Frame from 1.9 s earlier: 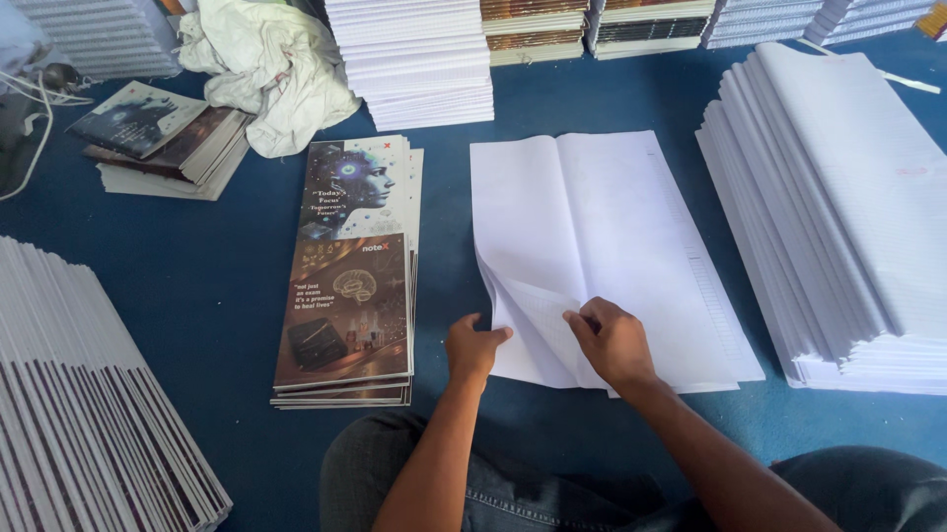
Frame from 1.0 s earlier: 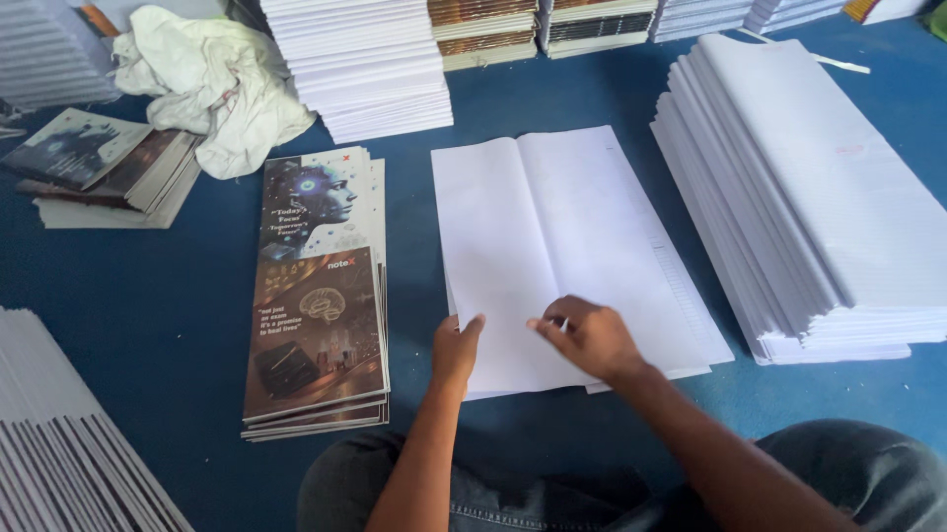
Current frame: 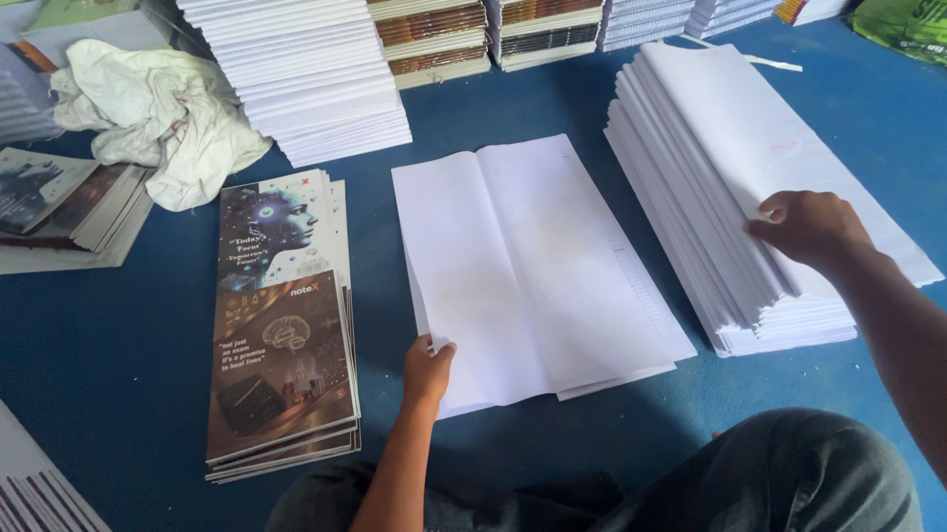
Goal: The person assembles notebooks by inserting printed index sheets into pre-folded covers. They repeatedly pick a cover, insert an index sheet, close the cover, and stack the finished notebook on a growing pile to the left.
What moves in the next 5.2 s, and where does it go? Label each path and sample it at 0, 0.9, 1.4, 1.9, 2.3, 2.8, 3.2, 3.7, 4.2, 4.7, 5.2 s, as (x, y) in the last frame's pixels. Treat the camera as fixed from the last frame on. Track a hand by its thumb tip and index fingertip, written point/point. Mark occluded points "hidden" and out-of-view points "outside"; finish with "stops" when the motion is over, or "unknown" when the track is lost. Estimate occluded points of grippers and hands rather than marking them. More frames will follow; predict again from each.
white printed index sheet: (518, 273) (517, 270) (518, 268) (519, 267) (520, 269) (503, 271) (495, 269) (523, 249) (552, 260) (531, 258) (521, 254)
folded bundle of ruled pages: (769, 163) (758, 173) (754, 190) (763, 189) (752, 167) (598, 210) (566, 241) (587, 249) hidden hidden hidden
left hand: (452, 345)/(445, 336) (448, 344)/(446, 337) (446, 344)/(446, 339) (445, 346)/(446, 340) (441, 340)/(434, 328) (428, 328)/(423, 304) (439, 324)/(437, 294) (522, 310)/(526, 292) (507, 333)/(492, 310) (468, 296)/(458, 286) (467, 293)/(456, 279)
right hand: (748, 228)/(764, 214) (771, 222)/(812, 230) (781, 233)/(837, 234) (792, 224)/(797, 219) (790, 194)/(808, 175) (629, 235)/(642, 210) (591, 266)/(599, 249) (590, 275)/(597, 258) (589, 270)/(591, 252) (572, 267)/(565, 263) (564, 277)/(555, 264)

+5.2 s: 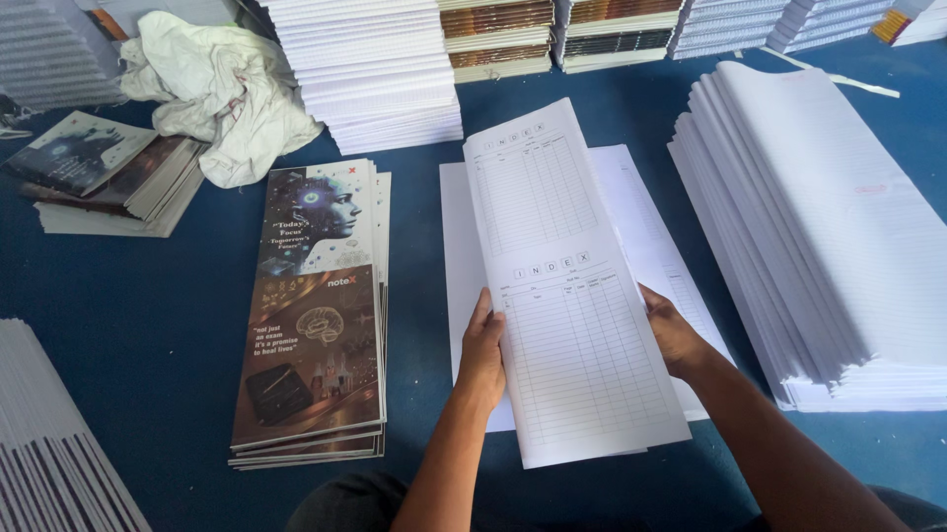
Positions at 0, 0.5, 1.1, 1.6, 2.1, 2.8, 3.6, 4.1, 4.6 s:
white printed index sheet: (567, 278) (565, 278) (561, 280) (557, 290) (553, 310) (555, 307) (551, 299) (582, 279) (582, 299)
left hand: (504, 313)/(493, 295) (504, 312)/(491, 295) (496, 307)/(511, 306) (516, 320)/(520, 313) (515, 334)/(519, 337) (510, 326)/(519, 331) (511, 331)/(515, 328) (472, 312)/(470, 309) (390, 341)/(325, 321)
right hand: (612, 308)/(601, 291) (612, 317)/(597, 287) (608, 317)/(594, 290) (604, 316)/(589, 296) (593, 321)/(591, 320) (637, 277)/(607, 318) (581, 332)/(583, 314) (608, 317)/(618, 300) (609, 338)/(617, 327)

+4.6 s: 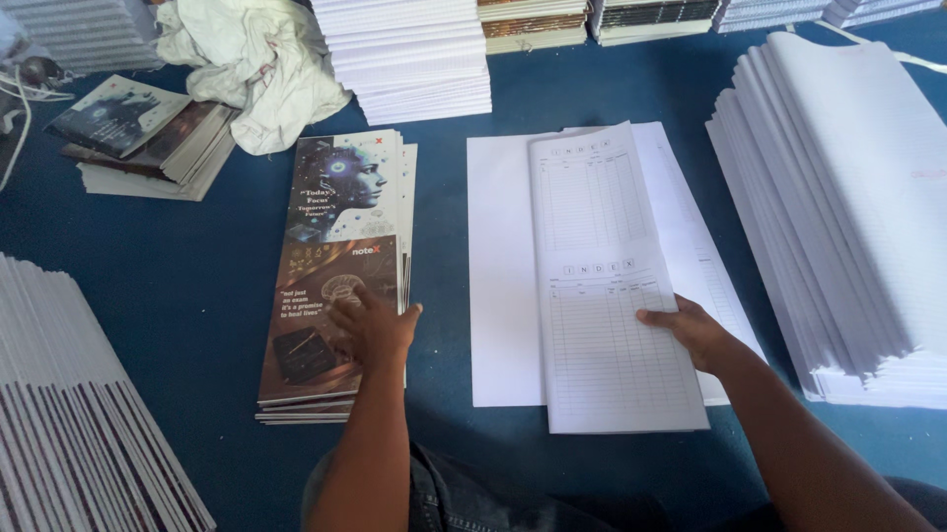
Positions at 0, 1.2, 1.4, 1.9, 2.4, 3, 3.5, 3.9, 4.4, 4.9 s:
white printed index sheet: (610, 275) (604, 276) (604, 275) (619, 262) (658, 237) (628, 249) (634, 264) stops
printed noteX notebook cover: (337, 254) (351, 251) (358, 247) (405, 244) (485, 246) (514, 253) (555, 252) (562, 258) (565, 254) (564, 249)
left hand: (418, 308)/(357, 286) (423, 327)/(407, 285) (424, 316)/(404, 270) (471, 311)/(441, 260) (549, 325)/(528, 272) (591, 326)/(567, 279) (620, 332)/(613, 286) (630, 341)/(631, 298) (505, 295)/(487, 272) (503, 301)/(495, 276)
right hand: (636, 314)/(644, 304) (631, 316)/(638, 306) (630, 315)/(640, 302) (648, 300)/(655, 286) (690, 277)/(699, 264) (651, 287)/(650, 269) (619, 294)/(616, 282) (617, 300)/(610, 284) (619, 291)/(613, 283) (617, 288)/(610, 276)

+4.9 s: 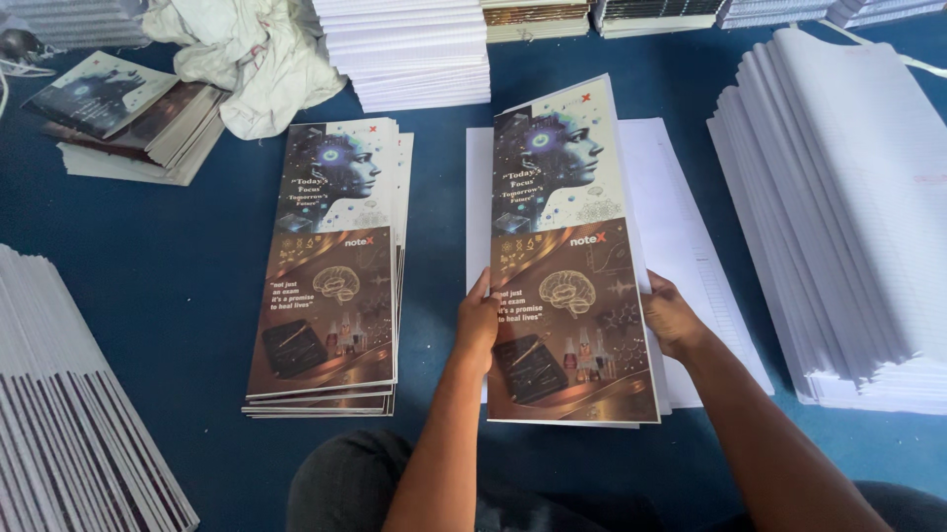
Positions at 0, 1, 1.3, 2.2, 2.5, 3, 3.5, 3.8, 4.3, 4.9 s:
printed noteX notebook cover: (564, 244) (575, 254) (576, 252) (578, 256) (575, 256) (575, 255) (578, 255) (579, 254) (577, 250) (509, 234)
left hand: (498, 295)/(491, 269) (508, 302)/(502, 273) (511, 298)/(503, 274) (533, 302)/(514, 264) (533, 305)/(518, 268) (533, 302)/(515, 273) (534, 297)/(528, 284) (543, 314)/(528, 280) (533, 310)/(519, 274) (455, 309)/(448, 269)
right hand: (617, 286)/(610, 274) (617, 301)/(612, 287) (620, 301)/(615, 280) (616, 308)/(613, 293) (622, 296)/(615, 284) (643, 285)/(633, 264) (619, 301)/(621, 299) (619, 300)/(615, 298) (612, 296)/(614, 293) (561, 288)/(560, 280)

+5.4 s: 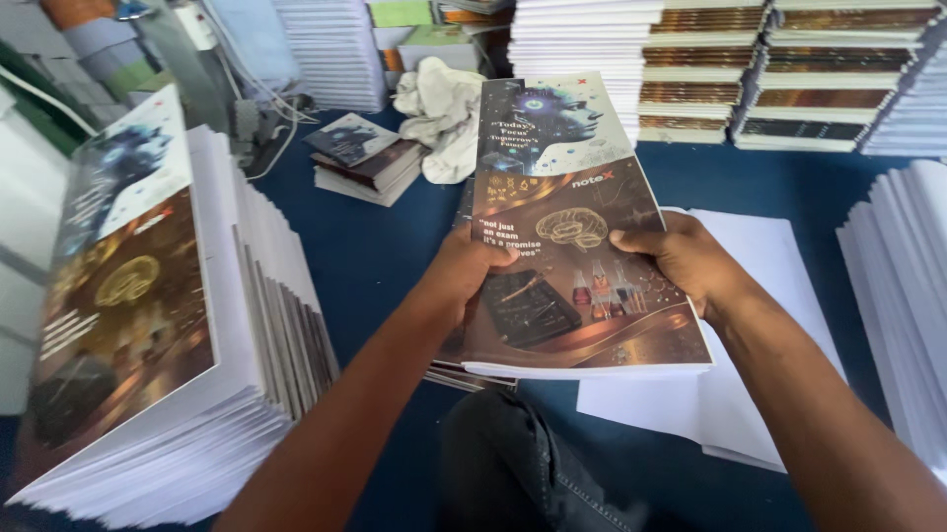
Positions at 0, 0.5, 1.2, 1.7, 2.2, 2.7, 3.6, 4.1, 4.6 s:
printed noteX notebook cover: (565, 199) (376, 155) (34, 217) (51, 246) (86, 256) (95, 260) (107, 258) (113, 247) (113, 247)
left hand: (514, 252)/(516, 227) (331, 218)/(344, 193) outside/(10, 255) (26, 323)/(29, 301) (60, 328)/(56, 316) (68, 339)/(53, 305) (82, 345)/(76, 304) (164, 240)/(160, 224) (420, 166)/(426, 161)
right hand: (617, 237)/(612, 235) (451, 188)/(452, 190) (129, 232)/(152, 226) (145, 275)/(155, 266) (179, 292)/(192, 282) (186, 304)/(213, 278) (188, 302)/(220, 240) (299, 221)/(324, 214) (516, 215)/(524, 217)

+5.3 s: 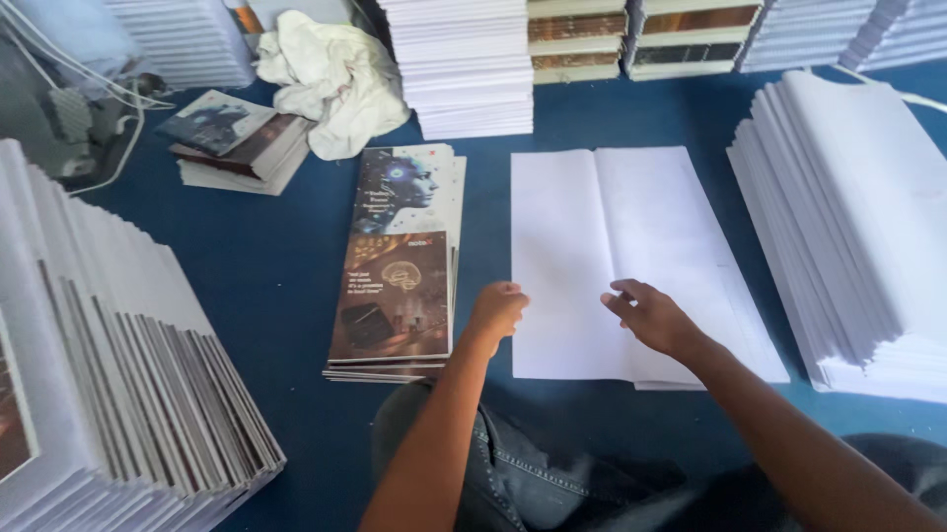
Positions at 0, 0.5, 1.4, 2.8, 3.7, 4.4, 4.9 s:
left hand: (525, 301)/(519, 301) (529, 318)/(511, 317) (556, 310)/(550, 325) (543, 317)/(525, 333) (543, 276)/(546, 298) (548, 309)/(546, 313) (550, 308)/(550, 313)
right hand: (602, 296)/(616, 289) (618, 371)/(618, 328) (567, 356)/(569, 337) (602, 307)/(609, 316) (588, 316)/(593, 319) (813, 241)/(837, 217) (859, 265)/(887, 258)

